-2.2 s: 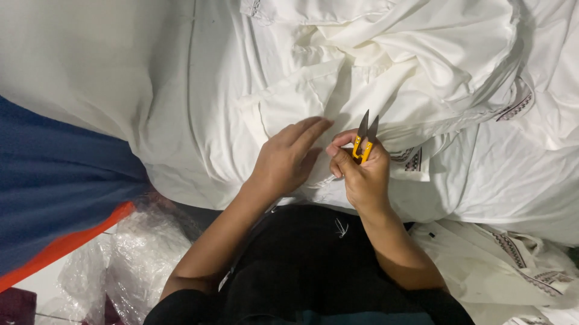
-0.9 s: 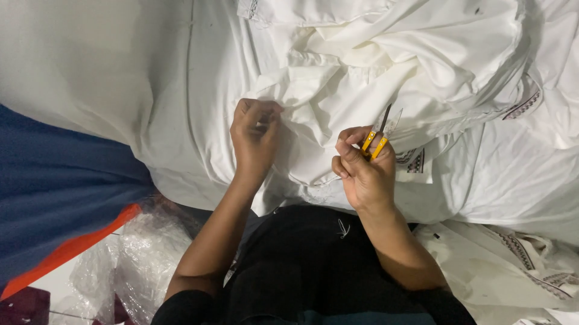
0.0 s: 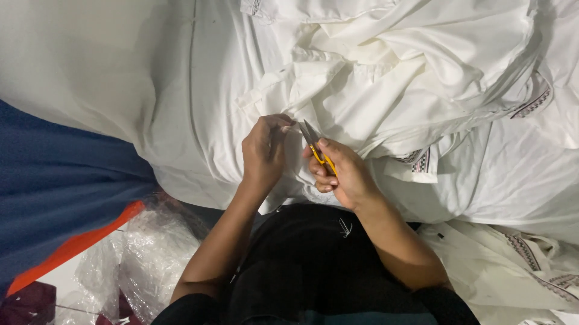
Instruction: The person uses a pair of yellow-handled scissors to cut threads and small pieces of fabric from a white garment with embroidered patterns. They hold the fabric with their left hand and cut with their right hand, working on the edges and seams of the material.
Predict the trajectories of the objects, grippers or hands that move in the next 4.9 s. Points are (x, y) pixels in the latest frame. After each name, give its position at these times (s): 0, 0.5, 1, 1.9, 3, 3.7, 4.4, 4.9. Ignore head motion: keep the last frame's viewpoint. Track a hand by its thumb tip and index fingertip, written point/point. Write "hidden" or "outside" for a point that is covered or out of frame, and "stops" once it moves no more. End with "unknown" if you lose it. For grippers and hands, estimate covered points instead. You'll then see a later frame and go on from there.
yellow-handled thread scissors: (318, 152) (308, 146) (308, 146) (331, 132) (313, 135) (311, 138) (302, 157) (288, 162)
white garment with embroidered trim: (386, 77) (385, 77) (385, 76) (382, 77) (376, 79) (374, 80) stops
left hand: (284, 126)/(284, 125) (284, 125)/(284, 128) (283, 125)/(285, 128) (248, 151)/(246, 154) (257, 114)/(252, 106) (268, 131)/(269, 132) (287, 148)/(285, 144) (247, 135)/(245, 137)
right hand: (322, 139)/(307, 151) (312, 138)/(303, 149) (312, 138)/(303, 148) (313, 138)/(317, 128) (292, 133)/(297, 132) (290, 134)/(295, 139) (280, 150)/(284, 151) (291, 152)/(274, 162)

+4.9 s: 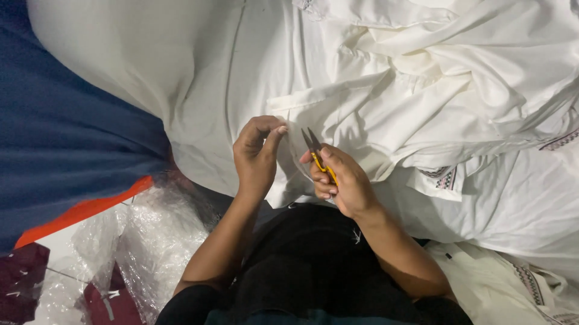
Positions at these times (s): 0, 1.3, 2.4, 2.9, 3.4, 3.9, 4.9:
yellow-handled thread scissors: (319, 158) (306, 157) (364, 162) (373, 156) (368, 174) (353, 188) (397, 167)
white garment with embroidered trim: (421, 89) (421, 87) (427, 91) (426, 97) (428, 99) (426, 103) (436, 97)
left hand: (285, 125)/(283, 127) (284, 131)/(283, 133) (321, 130)/(314, 99) (346, 165)/(335, 132) (289, 145)/(290, 140) (333, 140)/(336, 118) (383, 168)/(383, 165)
right hand: (325, 148)/(304, 156) (308, 146)/(300, 157) (347, 161)/(351, 166) (350, 152)/(357, 162) (348, 172)/(354, 176) (342, 181)/(344, 190) (384, 163)/(376, 166)

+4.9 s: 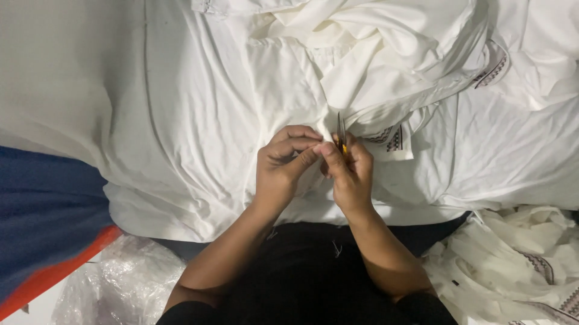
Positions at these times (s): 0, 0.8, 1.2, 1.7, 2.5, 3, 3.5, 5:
yellow-handled thread scissors: (342, 144) (358, 140) (359, 145) (355, 160) (356, 161) (373, 154) (372, 145) (340, 149)
white garment with embroidered trim: (355, 61) (370, 58) (368, 56) (372, 57) (372, 57) (372, 58) (370, 58) (361, 59)
left hand: (324, 147)/(323, 144) (328, 148)/(321, 140) (330, 141)/(327, 139) (332, 138)/(334, 140) (333, 136)/(337, 139) (332, 138)/(338, 138) (340, 143)/(339, 145) (314, 129)/(317, 131)
right hand: (327, 143)/(322, 148) (336, 141)/(334, 144) (362, 153)/(349, 141) (349, 167)/(359, 151) (351, 167)/(359, 153) (369, 159)/(361, 154) (356, 140)/(350, 140) (332, 155)/(346, 137)

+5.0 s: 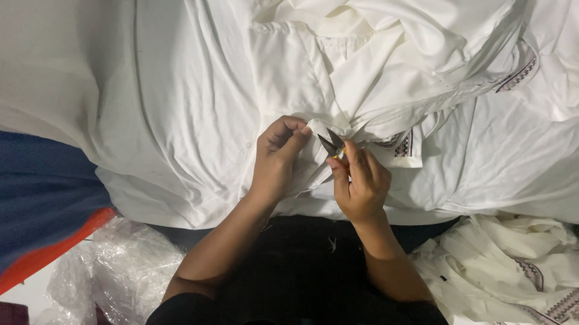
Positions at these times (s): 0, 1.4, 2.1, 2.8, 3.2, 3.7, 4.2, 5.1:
yellow-handled thread scissors: (337, 152) (330, 168) (325, 170) (319, 167) (319, 170) (317, 170) (341, 168) (359, 108)
white garment with embroidered trim: (366, 54) (370, 54) (373, 54) (371, 55) (371, 57) (369, 63) (367, 68) (369, 48)
left hand: (311, 130)/(314, 131) (306, 132)/(308, 136) (301, 137)/(303, 140) (294, 142)/(295, 145) (294, 143)/(296, 146) (290, 149)/(293, 151) (311, 156)/(294, 148) (317, 125)/(313, 101)
right hand: (329, 158)/(344, 139) (338, 162)/(317, 171) (334, 162)/(314, 172) (327, 159)/(309, 172) (325, 161)/(310, 174) (323, 164)/(310, 177) (350, 159)/(327, 166) (327, 110)/(330, 101)

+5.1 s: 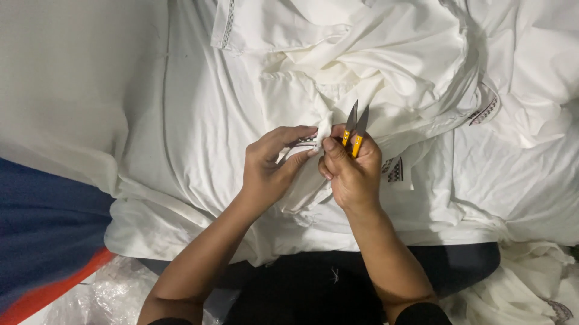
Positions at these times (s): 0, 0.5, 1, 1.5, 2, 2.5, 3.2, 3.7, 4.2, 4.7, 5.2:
yellow-handled thread scissors: (354, 137) (323, 161) (332, 150) (326, 144) (322, 156) (319, 170) (314, 175) (315, 175) (327, 170) (334, 175) (339, 156)
white garment with embroidered trim: (357, 90) (350, 87) (345, 86) (341, 85) (340, 84) (337, 84) (338, 85) (340, 84) (340, 84) (340, 85) (347, 86)
left hand: (319, 150)/(316, 130) (307, 141)/(306, 129) (297, 138)/(301, 125) (295, 142)/(299, 124) (297, 145)/(296, 129) (293, 142)/(293, 130) (292, 143)/(294, 131) (294, 144)/(295, 132) (294, 144)/(296, 132) (294, 150)/(297, 137) (297, 157)/(286, 126)
right hand: (327, 139)/(329, 133) (300, 144)/(313, 136) (317, 137)/(318, 143) (313, 139)/(310, 146) (309, 145)/(311, 144) (330, 162)/(305, 169) (323, 166)/(304, 181) (321, 165)/(306, 180) (336, 165)/(315, 173) (321, 157)/(320, 154) (316, 155)/(320, 153)

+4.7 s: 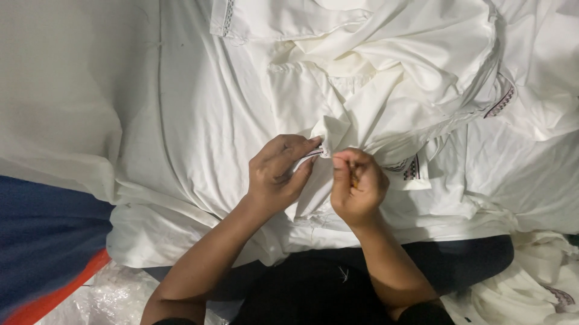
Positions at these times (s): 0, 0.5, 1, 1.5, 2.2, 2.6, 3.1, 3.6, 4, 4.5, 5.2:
yellow-handled thread scissors: (354, 179) (359, 157) (456, 144) (420, 125) (367, 150) (347, 147) (396, 175) (355, 155) (315, 137) (332, 186) (315, 132)
white garment with embroidered trim: (366, 83) (370, 83) (397, 62) (405, 28) (382, 54) (375, 57) (376, 55) (366, 57) (363, 62) (358, 65) (358, 64)
left hand: (314, 155)/(317, 141) (315, 161)/(305, 129) (280, 133)/(288, 112) (305, 82)/(313, 73) (306, 136)/(305, 134) (298, 140)/(297, 137) (280, 137)/(271, 133) (282, 134)/(274, 127) (293, 143)/(283, 129) (248, 126)/(257, 111) (264, 120)/(254, 108)
right hand: (339, 159)/(338, 156) (334, 157)/(337, 154) (430, 137)/(432, 130) (384, 119)/(393, 118) (335, 143)/(351, 132) (335, 141)/(330, 144) (372, 171)/(374, 168) (322, 143)/(333, 132) (297, 123)/(303, 126) (301, 188)/(303, 195) (297, 130)/(298, 129)

